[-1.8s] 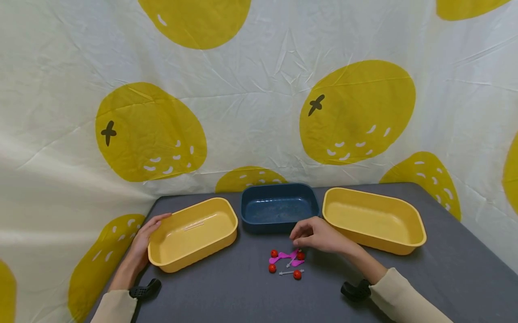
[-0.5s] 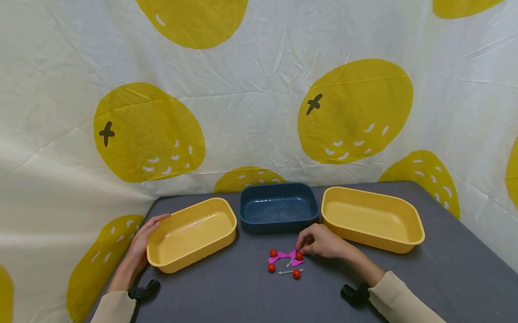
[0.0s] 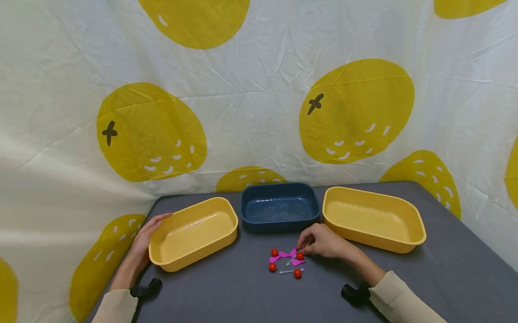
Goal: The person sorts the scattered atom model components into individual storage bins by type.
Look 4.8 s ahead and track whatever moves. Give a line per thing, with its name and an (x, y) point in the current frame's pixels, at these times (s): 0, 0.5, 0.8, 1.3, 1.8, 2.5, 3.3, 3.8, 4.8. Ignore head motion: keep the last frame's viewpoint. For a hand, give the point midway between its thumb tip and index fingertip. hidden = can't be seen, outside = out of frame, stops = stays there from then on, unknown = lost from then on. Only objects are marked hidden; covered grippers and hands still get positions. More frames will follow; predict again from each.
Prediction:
thin gray bond stick: (293, 257) (292, 254) (292, 253) (292, 248) (289, 246) (283, 238) (269, 231) (256, 226) (232, 218)
right hand: (305, 252) (304, 251) (305, 249) (304, 244) (302, 242) (295, 234) (281, 226) (268, 221) (244, 215)

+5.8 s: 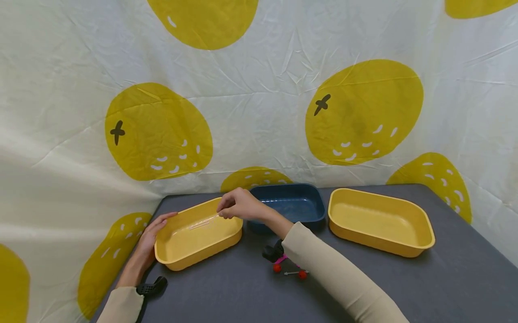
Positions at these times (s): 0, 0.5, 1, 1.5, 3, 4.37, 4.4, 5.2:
thin gray bond stick: (210, 218) (203, 222) (198, 221) (196, 222) (200, 231) stops
right hand: (223, 215) (215, 216) (209, 217) (206, 218) (213, 228) (212, 222) (212, 222) (228, 218)

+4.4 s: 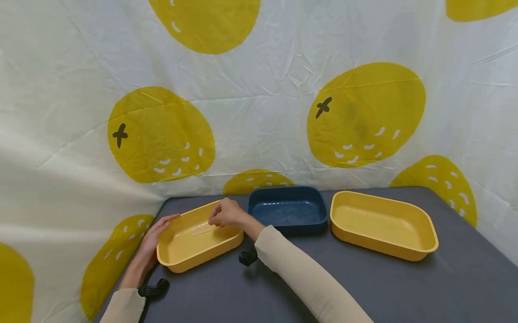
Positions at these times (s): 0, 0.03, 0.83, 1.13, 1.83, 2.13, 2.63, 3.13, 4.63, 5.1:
right hand: (213, 224) (213, 224) (229, 220) (241, 223) (283, 239) (298, 250) (313, 266) (316, 275) stops

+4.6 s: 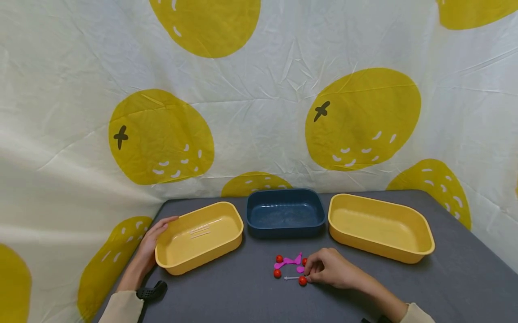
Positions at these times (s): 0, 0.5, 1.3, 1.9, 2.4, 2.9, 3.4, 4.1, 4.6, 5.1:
thin gray bond stick: (295, 278) (296, 276) (296, 275) (295, 270) (294, 266) (289, 259) (281, 251) (265, 239) (252, 230) (241, 226)
right hand: (311, 280) (311, 277) (311, 275) (311, 270) (310, 266) (306, 259) (297, 253) (281, 240) (266, 229) (255, 224)

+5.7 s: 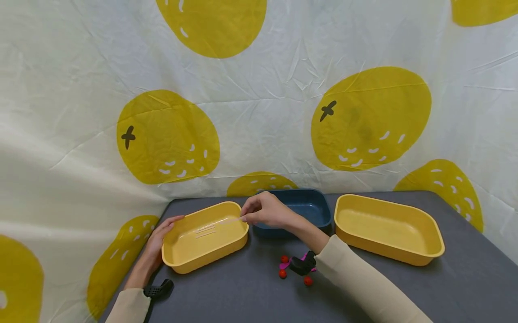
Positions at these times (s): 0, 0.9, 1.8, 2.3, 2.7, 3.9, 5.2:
thin gray bond stick: (231, 221) (216, 220) (208, 227) (206, 228) (204, 230) (204, 238) (206, 239)
right hand: (246, 220) (232, 220) (222, 225) (219, 228) (218, 230) (217, 233) (220, 238)

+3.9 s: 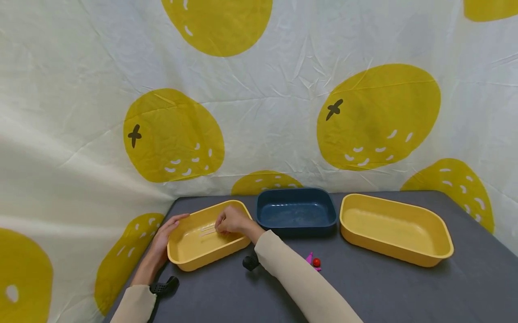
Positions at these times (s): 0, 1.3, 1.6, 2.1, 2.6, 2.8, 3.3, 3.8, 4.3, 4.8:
right hand: (222, 232) (224, 236) (224, 236) (225, 235) (224, 234) (223, 233) (222, 232) (223, 231) (233, 229) (251, 234)

